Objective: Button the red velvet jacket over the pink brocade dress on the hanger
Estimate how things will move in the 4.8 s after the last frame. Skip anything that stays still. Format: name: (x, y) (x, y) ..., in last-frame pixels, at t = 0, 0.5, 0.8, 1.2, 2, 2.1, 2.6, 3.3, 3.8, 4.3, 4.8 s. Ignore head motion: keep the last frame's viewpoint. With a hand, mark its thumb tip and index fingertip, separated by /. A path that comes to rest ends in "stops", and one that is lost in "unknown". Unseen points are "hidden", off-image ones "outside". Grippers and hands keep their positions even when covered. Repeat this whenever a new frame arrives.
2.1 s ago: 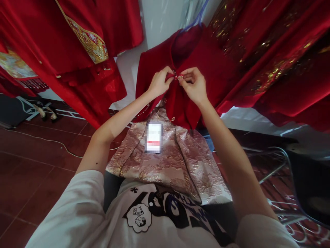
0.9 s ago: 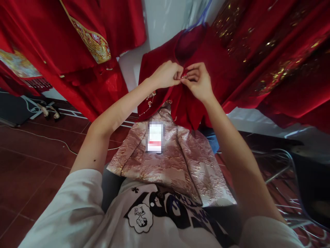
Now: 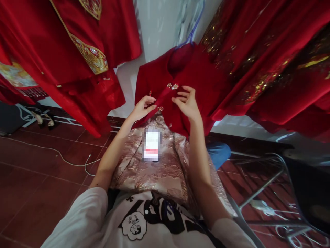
left hand: (155, 105)/(154, 102) (150, 104)/(146, 97) (153, 108)/(151, 96) (156, 103)/(153, 95) (151, 98)/(152, 96) (152, 96)/(153, 95) (151, 94)/(152, 92) (149, 99)/(152, 96) (147, 108)/(146, 105) (150, 121)/(146, 123) (146, 113)/(147, 107)
right hand: (170, 99)/(181, 89) (163, 117)/(169, 106) (173, 111)/(179, 105) (174, 110)/(177, 106) unknown

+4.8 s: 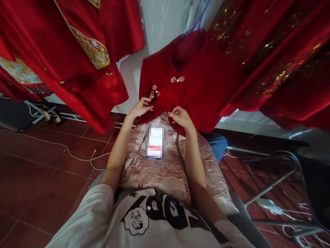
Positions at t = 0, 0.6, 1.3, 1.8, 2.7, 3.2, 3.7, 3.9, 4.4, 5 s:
left hand: (149, 109)/(150, 102) (149, 109)/(150, 105) (154, 118)/(159, 112) (159, 117)/(163, 115) (158, 116)/(161, 114) (161, 117)/(160, 113) (165, 114)/(165, 115) (165, 112)/(164, 115) (164, 103)/(165, 105) (163, 94)/(162, 96)
right hand: (167, 115)/(172, 114) (166, 114)/(172, 111) (164, 118)/(168, 117) (165, 116)/(172, 114) (162, 118)/(167, 114) (169, 117)/(171, 113) (169, 116)/(171, 113) (168, 117)/(171, 111) (172, 113)/(173, 110) (176, 113)/(175, 111)

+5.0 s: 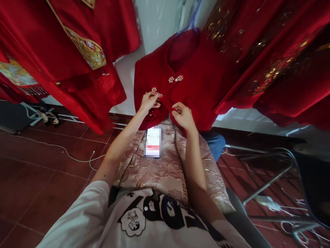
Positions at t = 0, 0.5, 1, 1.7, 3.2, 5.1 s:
red velvet jacket: (179, 83) (180, 83) (180, 83) (186, 80) (186, 81) (182, 65)
pink brocade dress: (167, 161) (167, 161) (167, 161) (167, 161) (167, 161) (170, 145)
purple wire hanger: (190, 28) (190, 28) (190, 28) (190, 28) (190, 28) (188, 51)
left hand: (160, 93)/(158, 96) (157, 89)/(159, 92) (164, 89)/(163, 94) (175, 83)/(176, 81) (180, 79)/(179, 78) (150, 64)/(152, 65)
right hand: (172, 112)/(171, 110) (174, 112)/(173, 109) (177, 111)/(176, 108) (217, 105)/(217, 101) (216, 109)/(216, 102) (223, 66)/(229, 68)

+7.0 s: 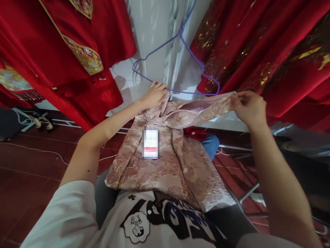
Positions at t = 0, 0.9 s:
purple wire hanger: (176, 65) (184, 59)
left hand: (167, 96)/(167, 97) (143, 73)/(145, 78)
right hand: (231, 99)/(232, 99) (219, 65)/(218, 65)

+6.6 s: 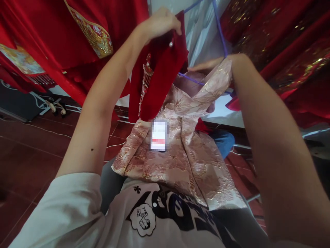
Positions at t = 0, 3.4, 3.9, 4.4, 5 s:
red velvet jacket: (157, 72) (203, 68) (195, 62) (195, 67) (195, 69)
pink brocade dress: (176, 148) (178, 157) stops
purple wire hanger: (209, 41) (213, 5) stops
left hand: (179, 33)/(179, 34) (187, 59)/(189, 53) (172, 62)/(173, 57) (176, 74)/(182, 70) (179, 75)/(183, 73)
right hand: (185, 74)/(186, 75) (183, 72)/(194, 67) (205, 80)/(214, 68) (182, 74)/(185, 66) (182, 63)/(187, 61)

